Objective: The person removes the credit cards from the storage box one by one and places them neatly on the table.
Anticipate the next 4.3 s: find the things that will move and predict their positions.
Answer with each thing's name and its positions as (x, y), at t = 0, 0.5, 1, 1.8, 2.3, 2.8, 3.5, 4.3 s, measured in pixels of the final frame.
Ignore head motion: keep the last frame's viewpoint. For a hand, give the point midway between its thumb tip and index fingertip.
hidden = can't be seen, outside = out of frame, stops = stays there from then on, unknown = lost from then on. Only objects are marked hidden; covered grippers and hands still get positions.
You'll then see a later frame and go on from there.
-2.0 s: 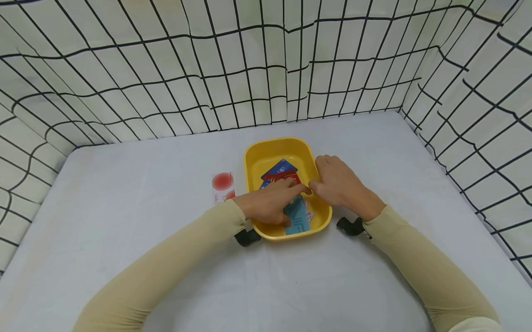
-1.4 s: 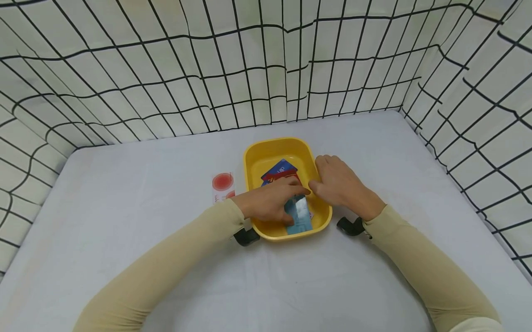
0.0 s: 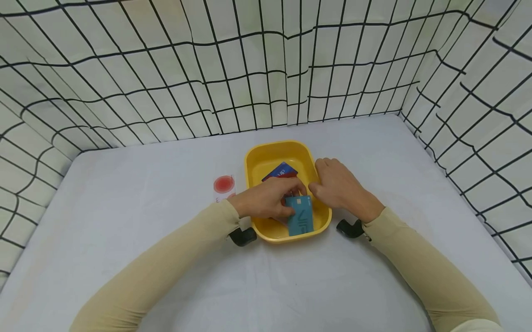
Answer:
teal VIP card: (299, 216) (297, 216) (296, 216) (300, 216) (300, 216) (298, 215) (296, 212) (294, 206)
left hand: (289, 204) (289, 205) (288, 204) (290, 205) (291, 209) (291, 207) (288, 204) (284, 194)

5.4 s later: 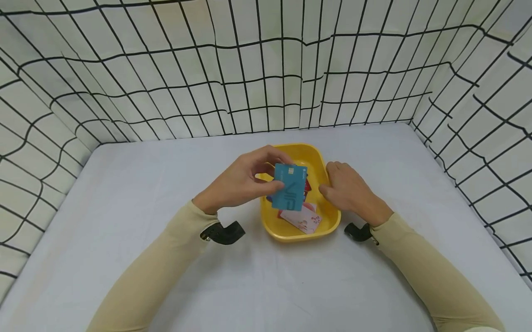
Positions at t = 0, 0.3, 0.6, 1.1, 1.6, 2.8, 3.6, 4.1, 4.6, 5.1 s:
teal VIP card: (289, 187) (281, 183) (269, 176) (252, 169) (238, 167) (223, 168) (216, 172) (215, 178) (214, 183) (214, 186)
left hand: (277, 175) (267, 171) (255, 164) (236, 157) (221, 156) (207, 158) (201, 162) (201, 168) (200, 173) (200, 176)

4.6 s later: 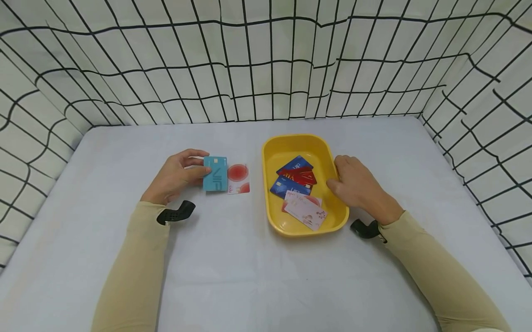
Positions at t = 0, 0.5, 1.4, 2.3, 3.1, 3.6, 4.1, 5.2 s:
left hand: (201, 163) (201, 167) (201, 169) (205, 169) (203, 166) (205, 164) (212, 162) (246, 164)

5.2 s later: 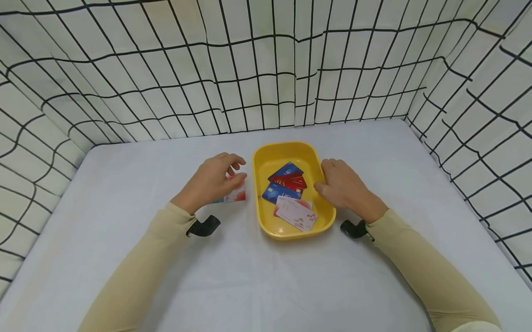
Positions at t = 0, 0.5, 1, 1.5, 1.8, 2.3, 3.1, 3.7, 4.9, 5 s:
left hand: (236, 171) (251, 175) (268, 185) (285, 193) (291, 196) (294, 204) (294, 207) stops

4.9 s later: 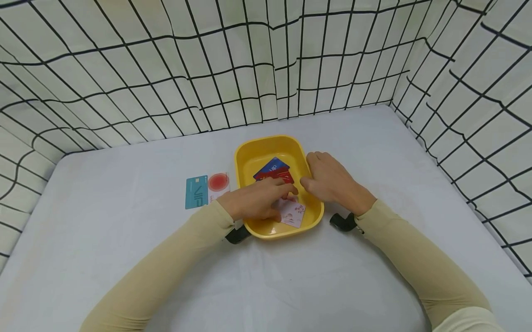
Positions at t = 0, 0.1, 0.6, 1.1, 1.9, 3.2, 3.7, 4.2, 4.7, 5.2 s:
pale pink floral card: (286, 211) (286, 211) (286, 212) (285, 213) (284, 213) (283, 215) (283, 212) (280, 210) (274, 207) (265, 199)
left hand: (280, 207) (280, 207) (279, 211) (278, 209) (276, 208) (272, 209) (269, 209) (265, 206) (258, 202) (246, 197)

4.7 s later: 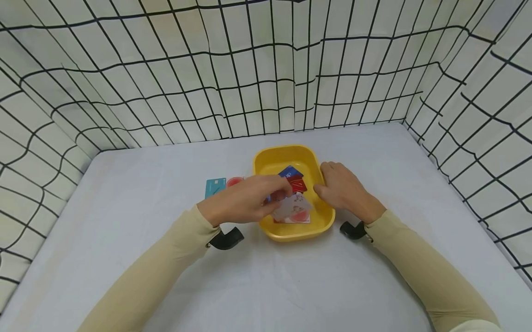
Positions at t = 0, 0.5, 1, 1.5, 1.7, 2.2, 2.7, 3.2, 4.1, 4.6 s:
pale pink floral card: (291, 207) (283, 199) (272, 191) (255, 182) (247, 178) (229, 175) (219, 172) (212, 172) (203, 175) (196, 177)
left hand: (276, 201) (265, 196) (253, 189) (236, 181) (227, 178) (209, 174) (200, 172) (194, 172) (185, 172) (179, 175)

